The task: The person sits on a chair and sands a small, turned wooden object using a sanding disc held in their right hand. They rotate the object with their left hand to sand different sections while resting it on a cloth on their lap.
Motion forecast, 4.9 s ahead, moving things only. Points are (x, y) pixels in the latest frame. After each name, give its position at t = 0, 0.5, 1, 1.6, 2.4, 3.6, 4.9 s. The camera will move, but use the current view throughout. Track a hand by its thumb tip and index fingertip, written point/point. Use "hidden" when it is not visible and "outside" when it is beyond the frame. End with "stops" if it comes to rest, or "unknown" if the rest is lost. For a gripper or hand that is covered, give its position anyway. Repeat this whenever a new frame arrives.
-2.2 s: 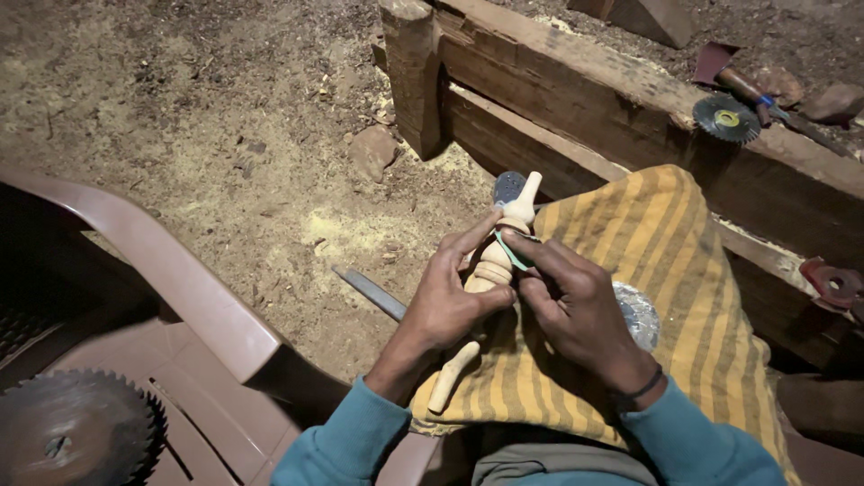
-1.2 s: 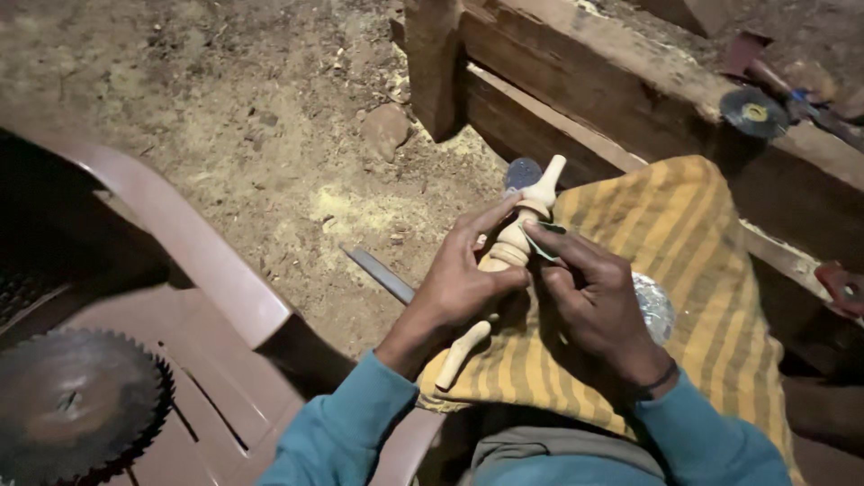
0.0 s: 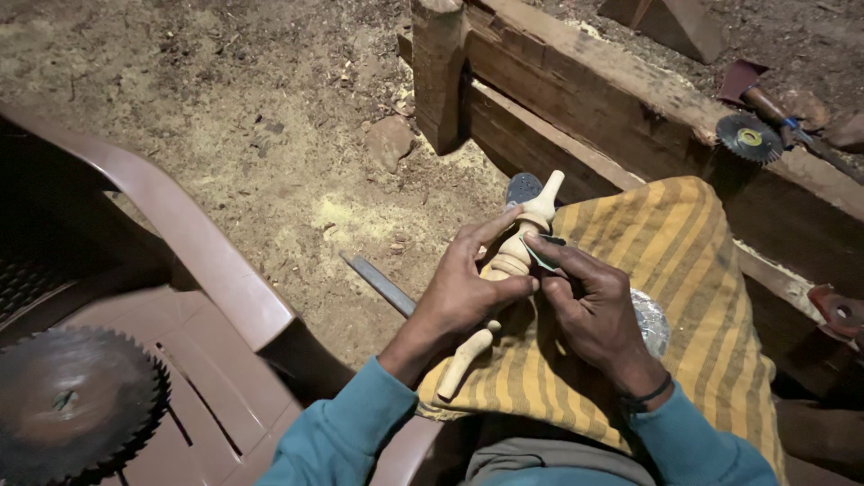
turned wooden spindle: (502, 275) (502, 275) (503, 274) (501, 276) (495, 292) (501, 281) (503, 274)
green sanding disc piece: (543, 252) (544, 251) (544, 253) (541, 261) (533, 277) (541, 256) (545, 243)
right hand: (552, 278)/(531, 237) (553, 277)/(532, 236) (554, 277)/(532, 239) (551, 283)/(527, 243) (547, 301)/(524, 260) (546, 284)/(529, 239) (557, 267)/(535, 220)

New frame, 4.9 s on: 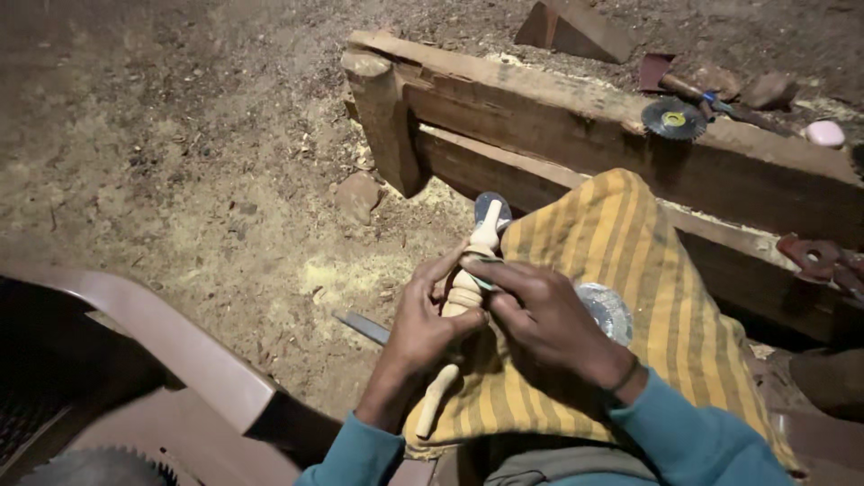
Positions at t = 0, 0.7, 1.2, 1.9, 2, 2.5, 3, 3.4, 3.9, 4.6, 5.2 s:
green sanding disc piece: (486, 274) (489, 280) (492, 283) (495, 288) (475, 283) (484, 282) (496, 288) (495, 289) (497, 284) (488, 294) (485, 283)
right hand: (502, 294)/(472, 255) (507, 303)/(474, 267) (508, 302)/(472, 268) (509, 309)/(474, 274) (492, 302)/(459, 271) (503, 301)/(468, 266) (515, 308)/(479, 270) (511, 308)/(478, 270) (509, 303)/(476, 265) (505, 319)/(474, 276) (505, 307)/(472, 271)

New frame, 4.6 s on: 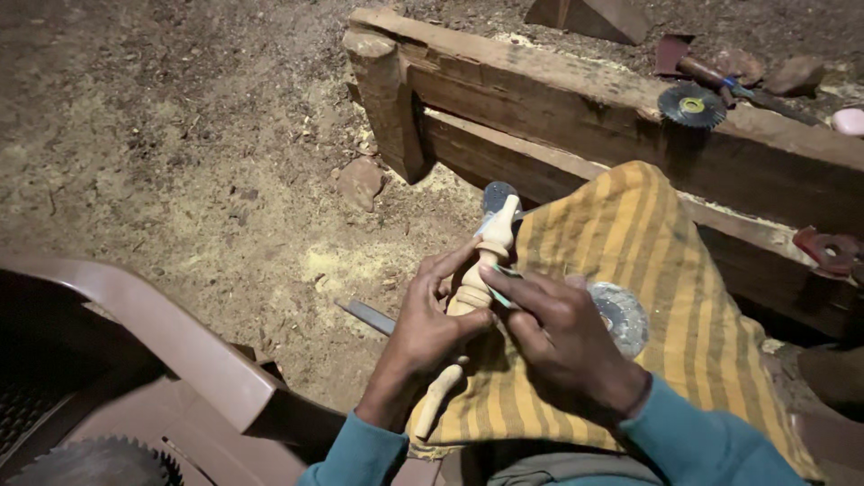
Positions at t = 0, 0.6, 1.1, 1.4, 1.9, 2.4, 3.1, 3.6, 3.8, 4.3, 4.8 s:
turned wooden spindle: (466, 306) (470, 307) (467, 312) (468, 311) (473, 304) (468, 308) (455, 301) (460, 305) (442, 299) (466, 317) (458, 322)
green sanding disc piece: (501, 286) (498, 274) (503, 305) (505, 302) (502, 271) (510, 292) (541, 261) (515, 263) (529, 261) (537, 256) (523, 277)
left hand: (491, 316)/(481, 238) (494, 321)/(484, 244) (497, 318)/(481, 248) (495, 319)/(480, 246) (491, 317)/(480, 245) (491, 316)/(483, 246) (475, 311)/(456, 236) (483, 310)/(465, 258) (473, 299)/(458, 253) (479, 314)/(471, 262) (482, 325)/(473, 261)
right hand: (518, 312)/(486, 267) (517, 300)/(484, 262) (521, 321)/(483, 289) (522, 325)/(486, 284) (517, 299)/(482, 264) (527, 318)/(491, 267) (543, 274)/(524, 238) (525, 285)/(509, 260) (533, 278)/(515, 250) (541, 274)/(525, 248) (524, 293)/(508, 263)

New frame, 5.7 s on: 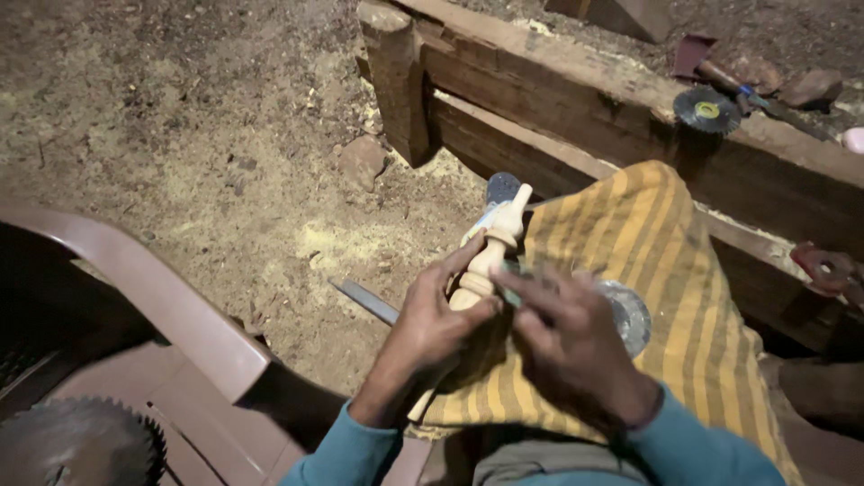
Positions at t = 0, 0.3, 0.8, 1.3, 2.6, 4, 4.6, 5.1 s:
green sanding disc piece: (512, 283) (513, 276) (501, 247) (515, 282) (513, 285) (517, 282) (515, 281) (504, 257)
left hand: (496, 299)/(480, 234) (495, 296)/(484, 229) (494, 296)/(488, 235) (495, 302)/(487, 234) (495, 311)/(484, 245) (498, 307)/(491, 250) (496, 297)/(491, 242) (492, 296)/(491, 240)
right hand: (525, 314)/(499, 270) (522, 302)/(499, 259) (516, 281)/(491, 245) (517, 304)/(492, 265) (525, 311)/(492, 268) (526, 306)/(500, 265) (529, 311)/(494, 261) (521, 293)/(486, 253)

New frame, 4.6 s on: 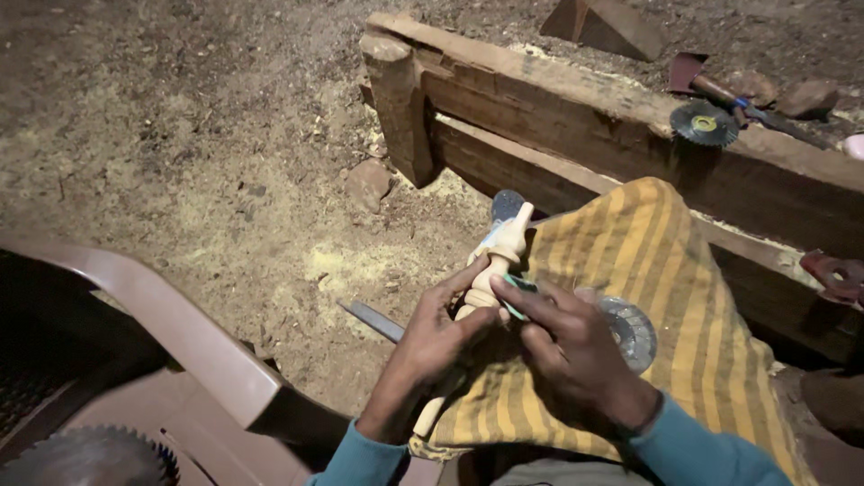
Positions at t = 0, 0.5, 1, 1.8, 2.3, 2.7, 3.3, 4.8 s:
green sanding disc piece: (517, 297) (506, 274) (514, 293) (522, 295) (509, 273) (500, 288) (507, 294) (510, 272)
left hand: (499, 313)/(494, 259) (496, 312)/(494, 257) (500, 320)/(502, 267) (496, 310)/(495, 257) (498, 309)/(498, 258) (492, 311)/(476, 239) (499, 317)/(489, 242) (503, 318)/(502, 243)
right hand: (531, 326)/(496, 278) (523, 308)/(489, 270) (528, 325)/(494, 282) (536, 324)/(501, 277) (531, 300)/(489, 261) (520, 318)/(485, 274) (537, 329)/(509, 284) (525, 302)/(496, 269)

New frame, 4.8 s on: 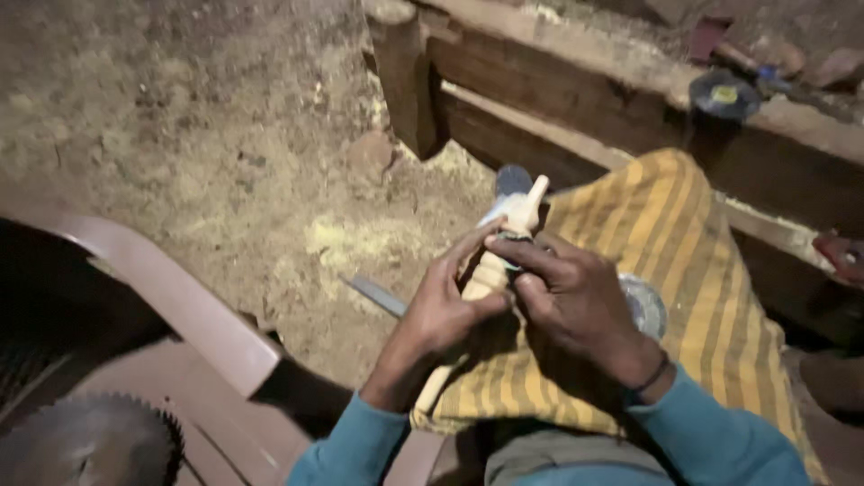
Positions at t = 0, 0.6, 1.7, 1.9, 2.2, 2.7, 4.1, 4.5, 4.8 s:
green sanding disc piece: (512, 251) (524, 260) (522, 278) (516, 248) (515, 248) (519, 274) (509, 263) (505, 258) (520, 258)
right hand: (527, 282)/(497, 249) (540, 285)/(508, 244) (539, 301)/(506, 255) (534, 278)/(502, 238) (535, 281)/(503, 238) (531, 297)/(511, 265) (519, 303)/(489, 264) (520, 291)/(487, 251) (537, 288)/(500, 247)

